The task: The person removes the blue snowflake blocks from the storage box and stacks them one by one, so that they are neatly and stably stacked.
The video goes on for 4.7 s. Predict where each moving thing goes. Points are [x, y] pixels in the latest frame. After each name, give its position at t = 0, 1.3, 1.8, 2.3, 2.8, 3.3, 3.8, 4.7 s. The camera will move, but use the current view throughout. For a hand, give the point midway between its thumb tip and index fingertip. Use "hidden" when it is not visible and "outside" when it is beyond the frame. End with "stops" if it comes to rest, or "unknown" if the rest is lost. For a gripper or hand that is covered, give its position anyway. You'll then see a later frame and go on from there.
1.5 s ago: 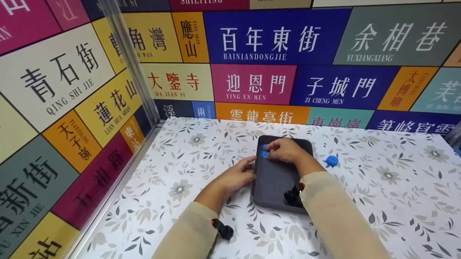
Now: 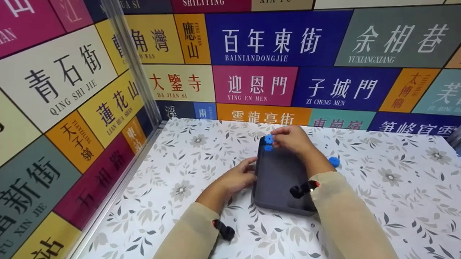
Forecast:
blue snowflake block: [269, 139] [338, 154] [335, 158] stops
right hand: [276, 133] [345, 148] [342, 152] [342, 153] [343, 154] [341, 145] [308, 134] [280, 131]

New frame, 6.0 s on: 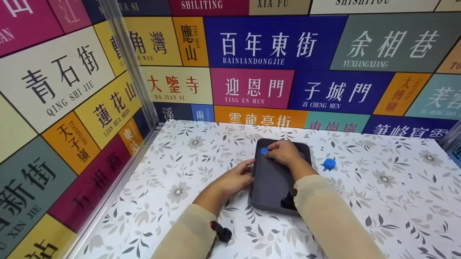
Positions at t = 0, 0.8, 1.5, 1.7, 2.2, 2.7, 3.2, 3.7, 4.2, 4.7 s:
blue snowflake block: [264, 151] [264, 151] [265, 143] [268, 130] [305, 133] [331, 149] [332, 159] stops
right hand: [271, 149] [271, 149] [273, 136] [276, 126] [312, 129] [339, 144] [340, 154] stops

